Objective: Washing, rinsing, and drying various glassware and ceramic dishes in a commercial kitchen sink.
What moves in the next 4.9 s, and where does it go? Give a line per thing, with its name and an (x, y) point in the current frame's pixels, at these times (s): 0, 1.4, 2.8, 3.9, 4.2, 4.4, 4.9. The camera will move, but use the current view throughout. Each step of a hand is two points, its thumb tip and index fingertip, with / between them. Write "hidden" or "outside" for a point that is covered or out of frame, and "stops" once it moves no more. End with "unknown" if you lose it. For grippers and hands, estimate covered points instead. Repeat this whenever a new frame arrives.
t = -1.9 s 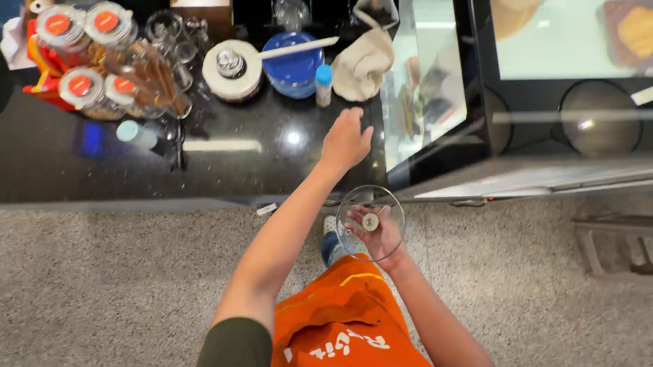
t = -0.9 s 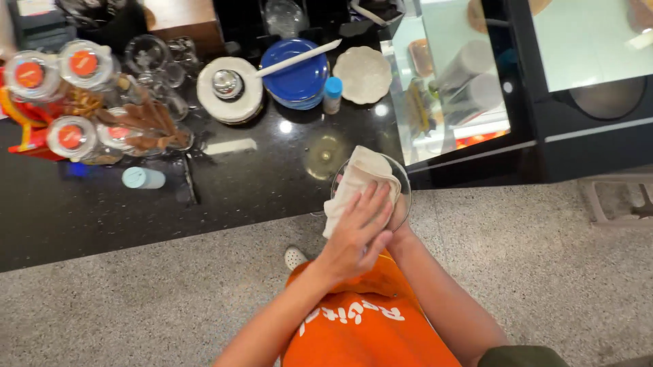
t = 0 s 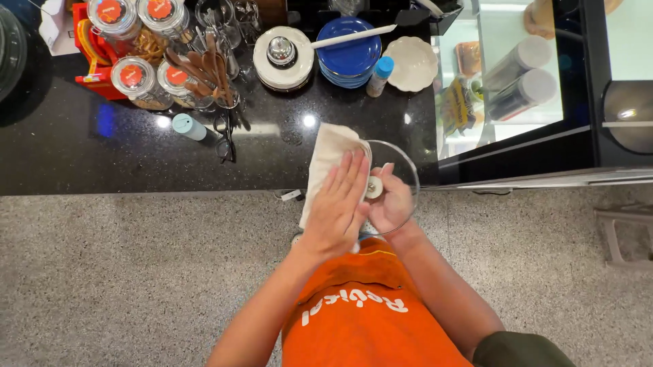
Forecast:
glass pot lid with white handle: (377, 189) (383, 200) (383, 191) (372, 173) (343, 169) (360, 183) (367, 191)
white drying cloth: (332, 173) (367, 202) (357, 209) (352, 211) (327, 205) (337, 208) (349, 225)
left hand: (368, 202)/(361, 158) (382, 208)/(390, 164) (370, 205)/(369, 162) (347, 229)/(361, 194) (313, 196)/(309, 178) (316, 187)/(323, 177) (350, 196)/(344, 190)
right hand: (390, 166)/(372, 172) (376, 175)/(344, 168) (393, 172)/(370, 174) (386, 167)/(368, 176) (408, 175)/(386, 175) (420, 173)/(394, 166) (406, 179)/(392, 185)

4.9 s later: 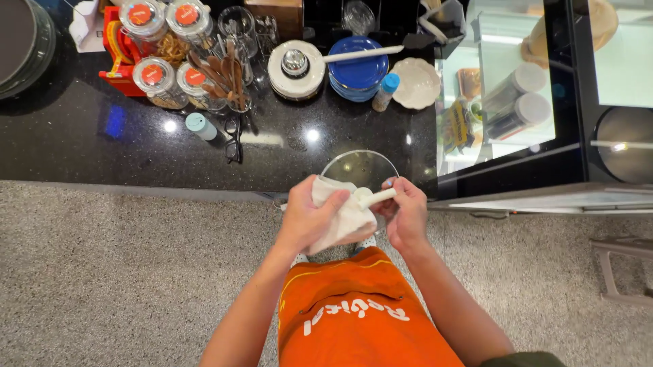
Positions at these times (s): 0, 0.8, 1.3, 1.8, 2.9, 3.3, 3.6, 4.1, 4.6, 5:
glass pot lid with white handle: (360, 191) (360, 254) (358, 241) (350, 240) (353, 237) (358, 259) (355, 243) (360, 228) (368, 262) (374, 240)
white drying cloth: (340, 215) (333, 256) (339, 256) (331, 257) (331, 250) (332, 261) (336, 257) (340, 245) (338, 263) (356, 254)
left hand: (344, 193)/(338, 187) (350, 236)/(346, 234) (345, 226)/(343, 227) (343, 231)/(343, 230) (342, 220)/(341, 224) (354, 237)/(348, 237) (347, 226)/(342, 228) (353, 219)/(349, 219) (366, 237)/(357, 238) (364, 224)/(355, 225)
right hand: (398, 182)/(384, 188) (355, 209)/(340, 205) (374, 205)/(360, 196) (369, 204)/(353, 194) (363, 195)/(349, 192) (351, 209)/(338, 209) (366, 203)/(352, 201) (384, 194)/(371, 189) (366, 210)/(352, 208) (386, 203)/(372, 201)

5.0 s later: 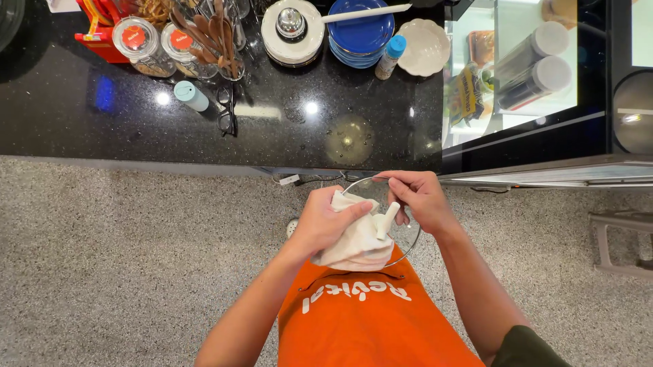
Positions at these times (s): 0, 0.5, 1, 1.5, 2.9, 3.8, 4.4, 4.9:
glass pot lid with white handle: (377, 221) (382, 237) (370, 240) (378, 229) (353, 187) (363, 185) (357, 198) (360, 237)
white drying cloth: (358, 236) (357, 241) (349, 245) (333, 244) (372, 175) (363, 207) (367, 221) (357, 250)
left hand: (368, 206)/(357, 206) (369, 204)/(370, 216) (369, 203)/(356, 220) (338, 211)/(334, 223) (389, 229)/(388, 177) (338, 224)/(358, 179) (378, 238)/(365, 206) (363, 246)/(356, 227)
right hand: (390, 183)/(375, 180) (374, 196)/(362, 189) (376, 235)/(376, 230) (395, 215)/(395, 217) (385, 194)/(380, 193) (377, 193)/(375, 193) (374, 207)/(374, 206) (392, 193)/(384, 186)

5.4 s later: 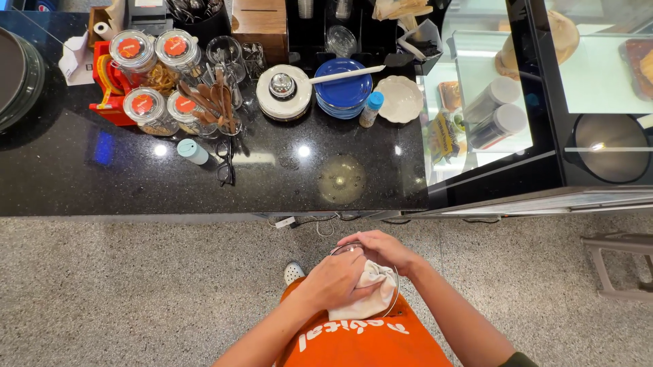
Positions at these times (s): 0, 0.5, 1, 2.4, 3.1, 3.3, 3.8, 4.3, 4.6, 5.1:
glass pot lid with white handle: (363, 278) (366, 272) (370, 271) (393, 204) outside outside outside outside outside outside
white drying cloth: (367, 291) (369, 283) (362, 258) (393, 98) (393, 98) (393, 98) hidden hidden hidden hidden
left hand: (375, 287)/(361, 267) (375, 269)/(369, 262) (360, 242)/(363, 235) (366, 191)/(368, 192) (176, 346)/(190, 348) outside outside outside outside outside
right hand: (357, 236)/(340, 245) (359, 234)/(343, 241) (370, 235)/(356, 235) (418, 185)/(400, 176) (186, 299)/(171, 284) (181, 335)/(176, 323) (178, 356)/(191, 343) outside outside outside

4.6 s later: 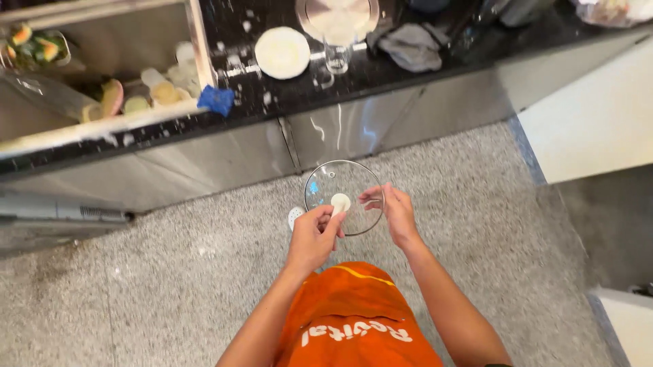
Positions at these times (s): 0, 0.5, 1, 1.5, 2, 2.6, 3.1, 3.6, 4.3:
glass pot lid with white handle: (345, 198) (317, 96) (343, 14) outside outside outside outside outside outside
left hand: (342, 216)/(345, 217) (297, 82)/(302, 87) outside outside outside outside outside (359, 19)/(361, 27) (364, 80)/(368, 85)
right hand: (387, 185)/(368, 193) (349, 71)/(337, 79) outside outside outside outside outside (373, 37)/(370, 41) (392, 80)/(385, 85)

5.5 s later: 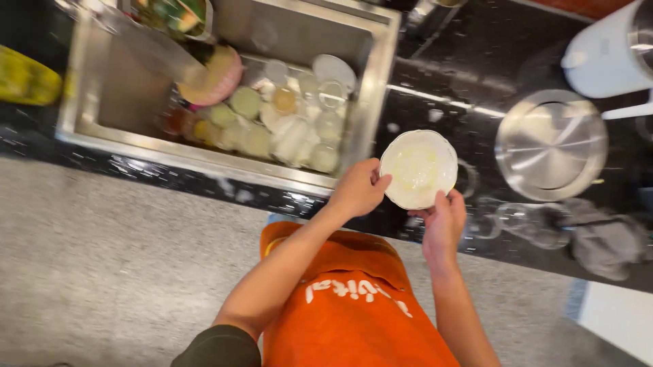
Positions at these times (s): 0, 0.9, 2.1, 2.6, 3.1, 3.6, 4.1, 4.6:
small white ceramic plate: (418, 169) outside outside outside outside outside outside outside
left hand: (389, 177)/(379, 180) outside (273, 81)/(277, 34) (285, 28)/(300, 41) (285, 21)/(271, 39) (284, 42)/(273, 8) (298, 24)/(297, 23) (271, 33)/(275, 8)
right hand: (440, 193)/(438, 184) (322, 72)/(324, 64) (314, 35)/(307, 34) (341, 37)/(334, 35) (327, 19)/(300, 31) (324, 48)/(326, 38) (341, 27)/(342, 25) (323, 6)/(305, 18)

